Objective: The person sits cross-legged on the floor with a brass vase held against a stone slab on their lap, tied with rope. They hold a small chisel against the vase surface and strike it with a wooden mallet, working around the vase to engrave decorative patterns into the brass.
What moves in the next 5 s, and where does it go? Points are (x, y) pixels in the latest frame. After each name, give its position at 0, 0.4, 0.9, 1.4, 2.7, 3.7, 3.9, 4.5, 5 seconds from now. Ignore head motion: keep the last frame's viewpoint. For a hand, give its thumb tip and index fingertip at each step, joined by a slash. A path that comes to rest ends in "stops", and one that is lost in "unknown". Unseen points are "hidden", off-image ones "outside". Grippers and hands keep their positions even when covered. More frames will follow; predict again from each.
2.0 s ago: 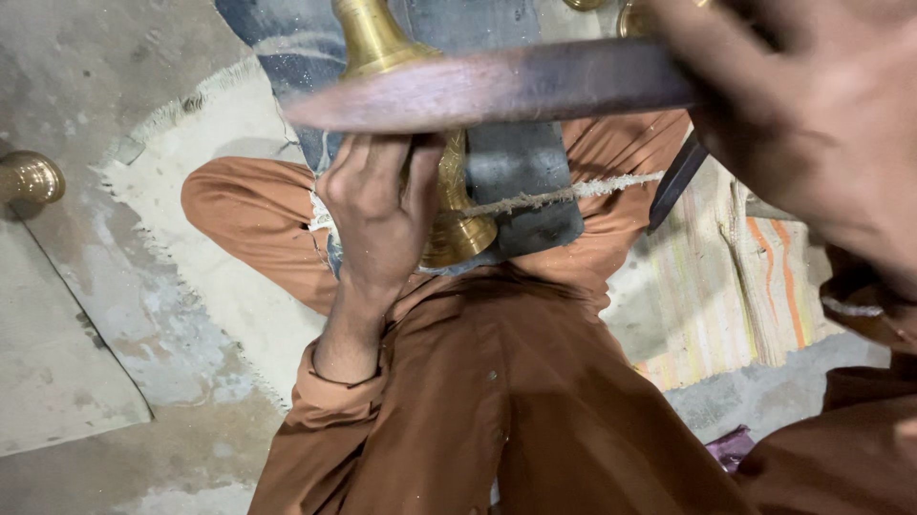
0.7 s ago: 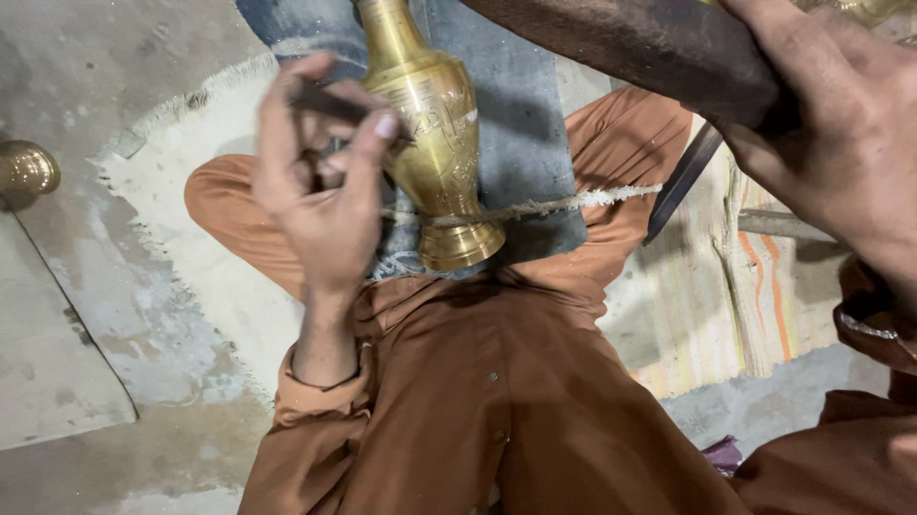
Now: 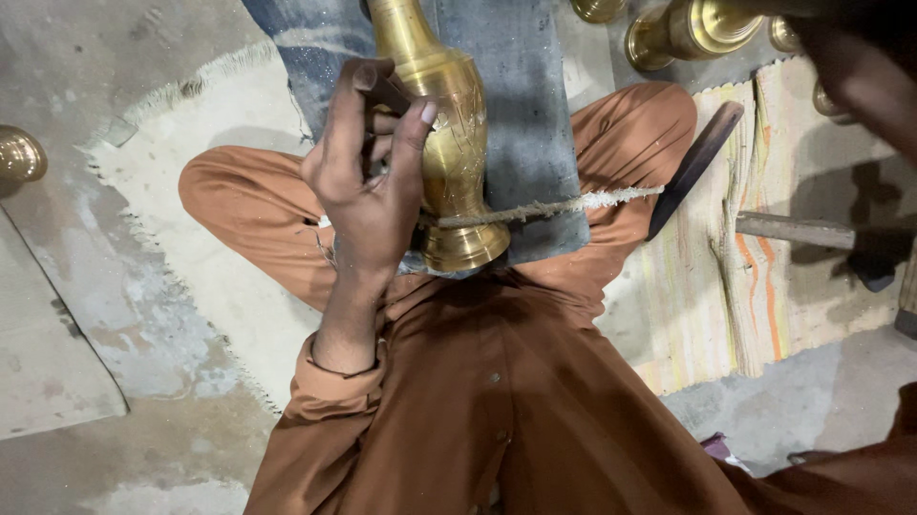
small dark metal chisel: (391, 96) (401, 95) (415, 93) (428, 94) (437, 114) (426, 143) (420, 130) (401, 84) (414, 92)
long dark wooden mallet stick: (555, 45) (489, 58) (676, 27) (754, 38) (760, 55) (692, 49) (495, 81) (572, 22) (769, 17)
left hand: (420, 107)/(368, 57) (434, 115)/(401, 87) (445, 107)/(413, 71) (451, 108)/(423, 62) (454, 125)/(432, 81) (448, 150)/(424, 139) (424, 141)/(381, 103) (434, 103)/(393, 54) (446, 104)/(409, 67)
right hand: (738, 65)/(748, 17) (686, 38)/(692, 9) (703, 26)/outside (695, 109)/(726, 58) (670, 121)/(703, 76) (670, 88)/outside (733, 121)/(703, 17) (749, 82)/(758, 3) (713, 73)/(723, 12)

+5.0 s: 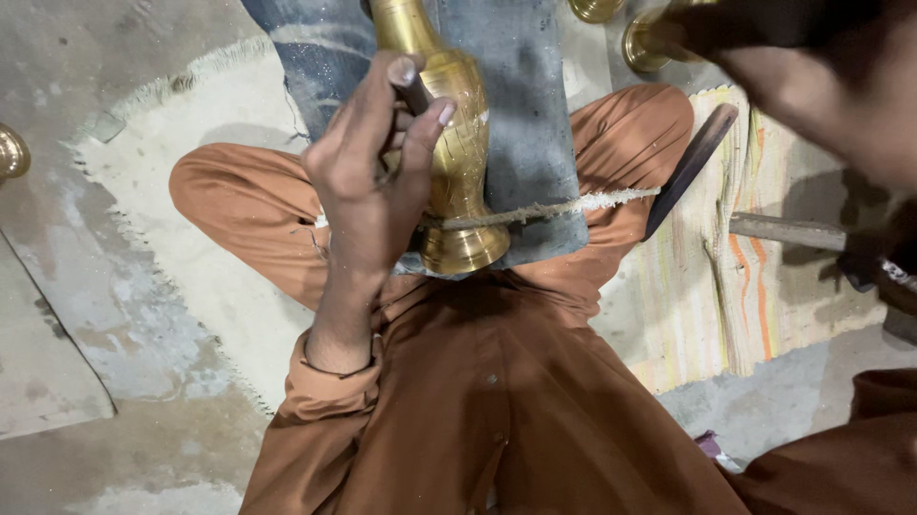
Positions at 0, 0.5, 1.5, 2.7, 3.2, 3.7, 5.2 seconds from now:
small dark metal chisel: (413, 90) (422, 90) (435, 93) (424, 125) (330, 107) (326, 108) (418, 35)
long dark wooden mallet stick: (767, 20) (771, 27) (709, 39) (845, 20) (601, 32) (812, 70) outside
left hand: (444, 103)/(407, 65) (447, 101)/(422, 54) (457, 118)/(436, 88) (442, 135)/(422, 95) (361, 105)/(332, 79) (369, 108)/(323, 62) (446, 62)/outside
right hand: (710, 75)/(721, 14) (705, 76)/(722, 29) (714, 92)/(738, 22) (736, 85)/outside (711, 115)/outside (701, 187)/(770, 100) (802, 43)/outside

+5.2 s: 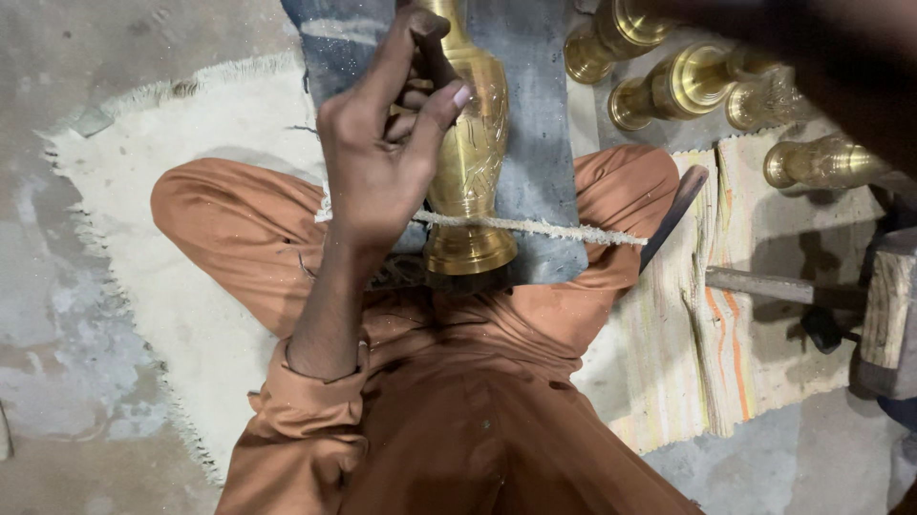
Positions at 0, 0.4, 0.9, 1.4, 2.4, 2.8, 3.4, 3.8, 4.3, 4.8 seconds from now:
small dark metal chisel: (436, 59) (426, 65) (426, 84) (418, 106) (416, 129) hidden hidden hidden hidden (407, 110)
long dark wooden mallet stick: (810, 36) (685, 26) (545, 16) (535, 32) (538, 40) (396, 99) (376, 104) (397, 149) (430, 157) (660, 49)
left hand: (457, 88)/(433, 18) (449, 94)/(429, 37) (442, 106)/(423, 53) (436, 127)/(420, 97) (440, 137)/(418, 143) (427, 153)/(411, 154) (438, 179)/(430, 172) (434, 174)/(426, 170) (438, 190)/(428, 208) (432, 116)/(390, 53)
right hand: (774, 99)/outside (755, 89)/outside (738, 85)/outside (705, 91)/outside (643, 86)/(657, 27) (633, 73)/(644, 35) (684, 126)/(680, 65) (709, 135)/(685, 90) (712, 148)/(691, 82) (724, 135)/(723, 51)

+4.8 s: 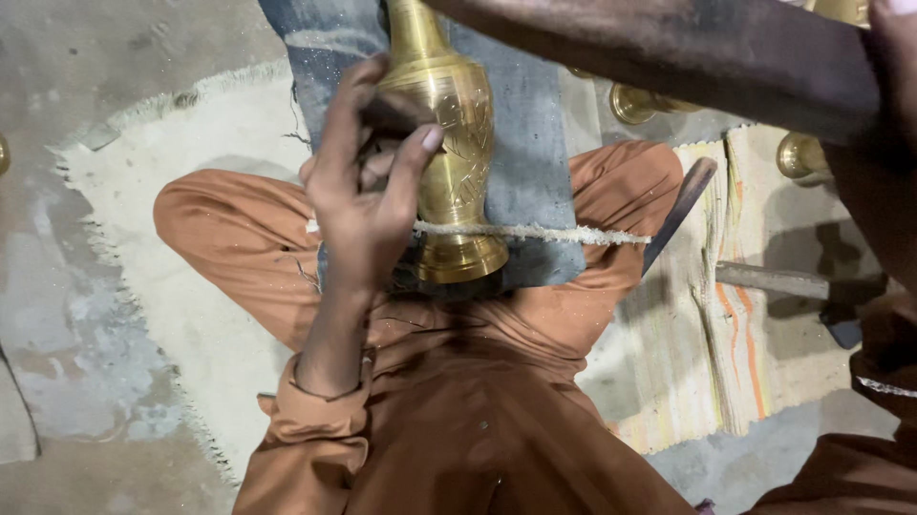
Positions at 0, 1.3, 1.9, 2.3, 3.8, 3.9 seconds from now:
small dark metal chisel: (398, 114) (407, 120) (414, 136) (413, 140) hidden hidden
long dark wooden mallet stick: (652, 43) (694, 46) (478, 79) (596, 52) (381, 146) (372, 138)
left hand: (425, 119)/(379, 57) (436, 131)/(413, 102) (437, 142)/(408, 114) (437, 150)/(413, 123) (447, 185)/(432, 172) (449, 183)/(432, 183)
right hand: (722, 130)/(719, 43) (678, 111)/(673, 40) (679, 113)/(678, 52) (677, 114)/(674, 57) (686, 118)/(684, 78) (700, 120)/(688, 71)

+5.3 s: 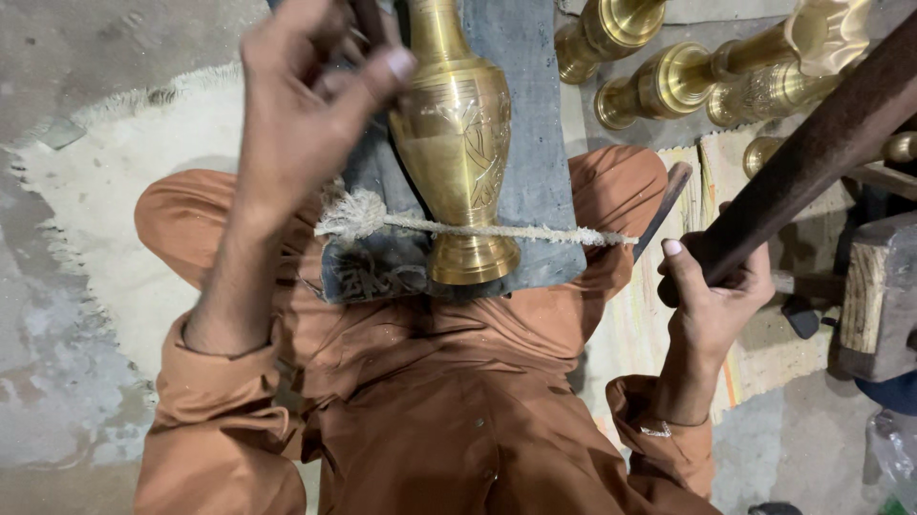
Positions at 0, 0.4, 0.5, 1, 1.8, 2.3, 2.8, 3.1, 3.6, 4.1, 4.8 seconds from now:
small dark metal chisel: (371, 26) hidden hidden hidden (548, 142) (527, 183) (522, 184) (523, 200) (523, 196) (521, 191) (513, 182)
long dark wooden mallet stick: (817, 150) (804, 151) (805, 152) (767, 171) (752, 219) (634, 227) (625, 235) (600, 254) (589, 238) stops
right hand: (672, 243)/(716, 219) (661, 250)/(704, 220) (656, 253)/(696, 224) (632, 265)/(668, 234) (582, 303)/(617, 281) (529, 303)/(557, 290) (521, 303)/(557, 286) (524, 296)/(575, 280) (529, 280)/(598, 256) (533, 270)/(613, 244) (543, 261)/(601, 248)

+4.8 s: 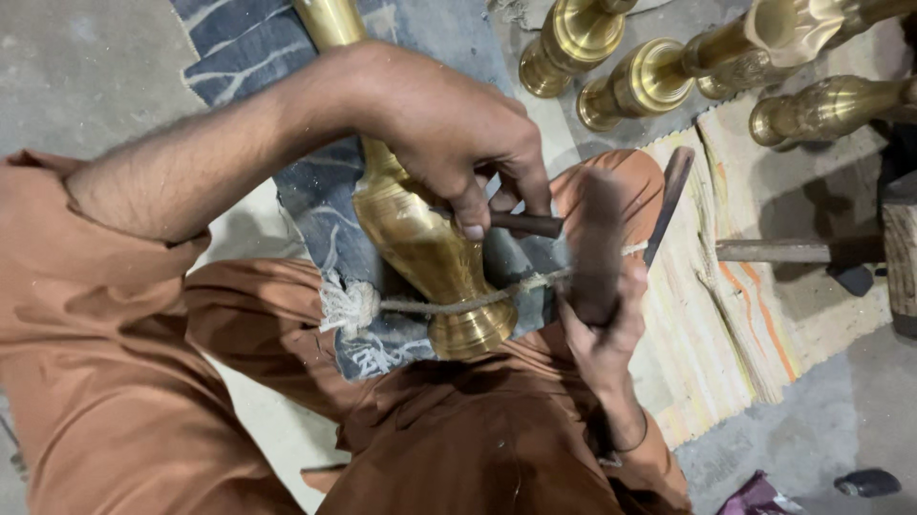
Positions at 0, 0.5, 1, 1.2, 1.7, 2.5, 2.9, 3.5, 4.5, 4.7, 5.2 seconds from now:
small dark metal chisel: (506, 220) (502, 215) (502, 209) (497, 209) (504, 199) (493, 188) (488, 174) (478, 134) (459, 109) (460, 106) (442, 122)
long dark wooden mallet stick: (598, 246) (653, 257) (765, 230) (618, 247) (811, 273) (596, 192) (797, 124) (587, 99) (677, 64) (727, 36) (583, 55)
left hand: (469, 247)/(555, 230) (470, 245)/(544, 219) (471, 234)/(541, 206) (465, 237)/(535, 209) (475, 230)/(549, 191) (468, 221)/(529, 178) (464, 208)/(508, 162) (464, 178)/(485, 112) (460, 154)/(468, 99) (461, 152)/(467, 100) (455, 158)/(450, 95)
right hand: (557, 277)/(612, 256) (568, 274)/(634, 237) (601, 273)/(662, 247) (601, 274)/(651, 255) (698, 258)/(819, 264) (633, 243)/(709, 212) (663, 213)/(708, 176) (673, 172)/(735, 82) (709, 134)/outside (727, 116)/outside (727, 108)/outside

